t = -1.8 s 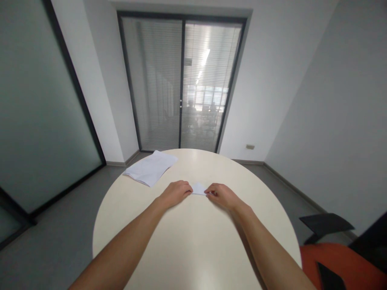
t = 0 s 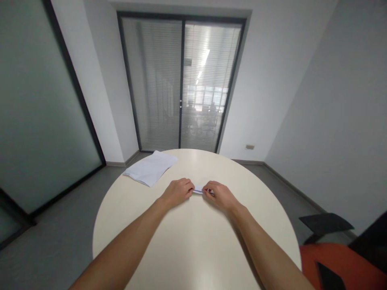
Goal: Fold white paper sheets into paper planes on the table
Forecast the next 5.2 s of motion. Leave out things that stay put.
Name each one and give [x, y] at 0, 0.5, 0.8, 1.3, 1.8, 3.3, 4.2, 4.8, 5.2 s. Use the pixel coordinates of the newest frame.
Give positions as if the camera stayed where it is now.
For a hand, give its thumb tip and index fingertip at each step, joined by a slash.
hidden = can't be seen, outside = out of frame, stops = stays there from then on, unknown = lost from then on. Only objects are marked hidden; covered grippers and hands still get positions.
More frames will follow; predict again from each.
left hand: [192, 190]/[192, 191] [193, 190]/[193, 192] [193, 191]/[194, 192] [193, 190]/[193, 191] [193, 188]/[191, 177] [190, 191]/[194, 192] [195, 201]/[195, 194] [194, 197]/[196, 193] [195, 201]/[197, 193]
right hand: [206, 191]/[203, 193] [203, 191]/[202, 192] [203, 191]/[202, 192] [202, 191]/[200, 192] [205, 186]/[204, 186] [203, 195]/[196, 192] [199, 203]/[196, 191] [198, 204]/[194, 189] [197, 206]/[193, 188]

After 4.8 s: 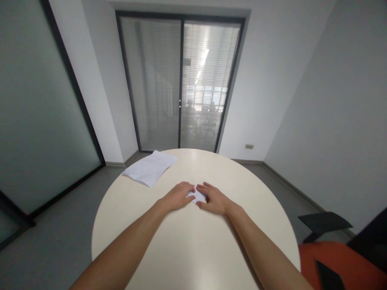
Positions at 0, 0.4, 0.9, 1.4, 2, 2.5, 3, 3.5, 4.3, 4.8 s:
folded white paper boat: [198, 195] [197, 196] [196, 196] [196, 196] [196, 196] [197, 192] [199, 185] stops
left hand: [194, 197]/[195, 193] [194, 201]/[196, 193] [193, 199]/[196, 192] [191, 195]/[195, 193] [194, 202]/[196, 189] [195, 197]/[198, 180] [197, 185]/[197, 187] [195, 187]/[196, 188] stops
right hand: [198, 204]/[193, 189] [196, 206]/[193, 188] [198, 205]/[193, 190] [199, 200]/[193, 192] [198, 204]/[195, 187] [201, 193]/[199, 181] [201, 186]/[200, 187] stops

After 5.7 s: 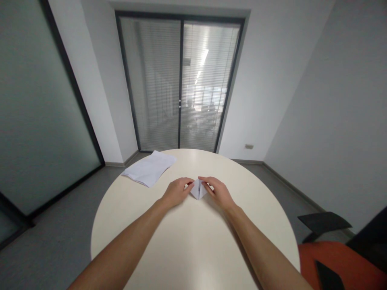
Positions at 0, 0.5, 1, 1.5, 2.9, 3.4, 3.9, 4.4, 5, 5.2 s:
folded white paper boat: [198, 189] [196, 190] [195, 186] [195, 180] [197, 183] [198, 187] [198, 189] [197, 190] stops
left hand: [193, 185]/[196, 183] [191, 183]/[193, 184] [186, 178]/[187, 177] [182, 172]/[180, 173] [187, 176]/[187, 176] [195, 188]/[200, 182] [195, 188]/[198, 189] [196, 188]/[195, 189] [191, 189]/[192, 187] [191, 191]/[192, 187]
right hand: [204, 184]/[198, 179] [204, 185]/[200, 183] [209, 184]/[205, 181] [212, 184]/[208, 182] [201, 189]/[201, 182] [201, 189]/[200, 187] [199, 189]/[199, 189] [199, 188]/[197, 188] [201, 192]/[196, 186] [201, 193]/[195, 191]

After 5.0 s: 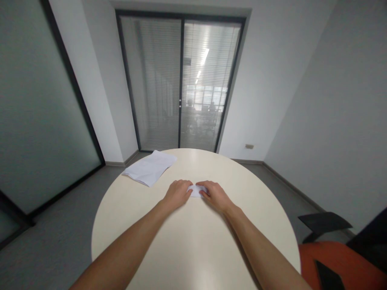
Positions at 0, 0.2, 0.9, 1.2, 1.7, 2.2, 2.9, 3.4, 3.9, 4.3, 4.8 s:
left hand: [191, 189]/[192, 187] [191, 191]/[192, 187] [194, 195]/[195, 195] [194, 194]/[193, 195] [192, 192]/[193, 195] [190, 194]/[193, 194] [191, 194]/[195, 193] [195, 203]/[198, 196] [196, 205]/[202, 198] [196, 202]/[198, 191] [196, 204]/[199, 184]
right hand: [202, 192]/[196, 186] [201, 193]/[195, 191] [199, 195]/[194, 195] [199, 193]/[195, 195] [199, 193]/[196, 194] [205, 194]/[203, 192] [204, 194]/[199, 189] [206, 191]/[204, 184] [204, 192]/[203, 184] [202, 194]/[202, 187] [206, 187]/[204, 182]

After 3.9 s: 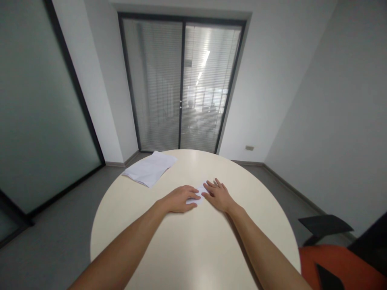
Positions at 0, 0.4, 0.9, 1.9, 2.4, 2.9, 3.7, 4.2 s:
folded white paper boat: [200, 192] [198, 191] [199, 188] [211, 175] [211, 171] [223, 166] [227, 163] [228, 164]
left hand: [196, 206]/[201, 199] [196, 203]/[198, 191] [196, 205]/[199, 185] [193, 201]/[193, 186] unknown
right hand: [203, 193]/[203, 185] [201, 195]/[201, 188] [206, 188]/[204, 183] [214, 188]/[207, 185] [217, 182]/[213, 181] [229, 176]/[227, 178] [235, 172]/[232, 172] [222, 173]/[220, 169]

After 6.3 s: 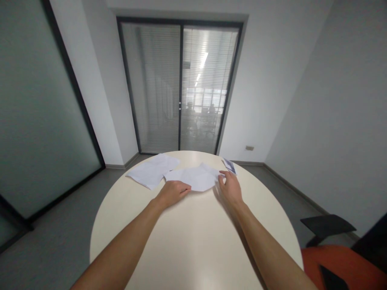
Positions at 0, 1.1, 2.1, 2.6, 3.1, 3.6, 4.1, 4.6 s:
white paper sheet: [192, 177] [204, 197] [202, 198] [203, 199] [200, 199] stops
left hand: [189, 190]/[192, 191] [197, 198]/[195, 186] [192, 192]/[186, 183] [193, 197]/[194, 186] [190, 197]/[188, 186] [192, 193]/[192, 185] stops
right hand: [221, 176]/[220, 172] [197, 193]/[195, 184] [200, 191]/[205, 182] [209, 188]/[207, 184] [212, 189]/[217, 182] [212, 190]/[214, 182] unknown

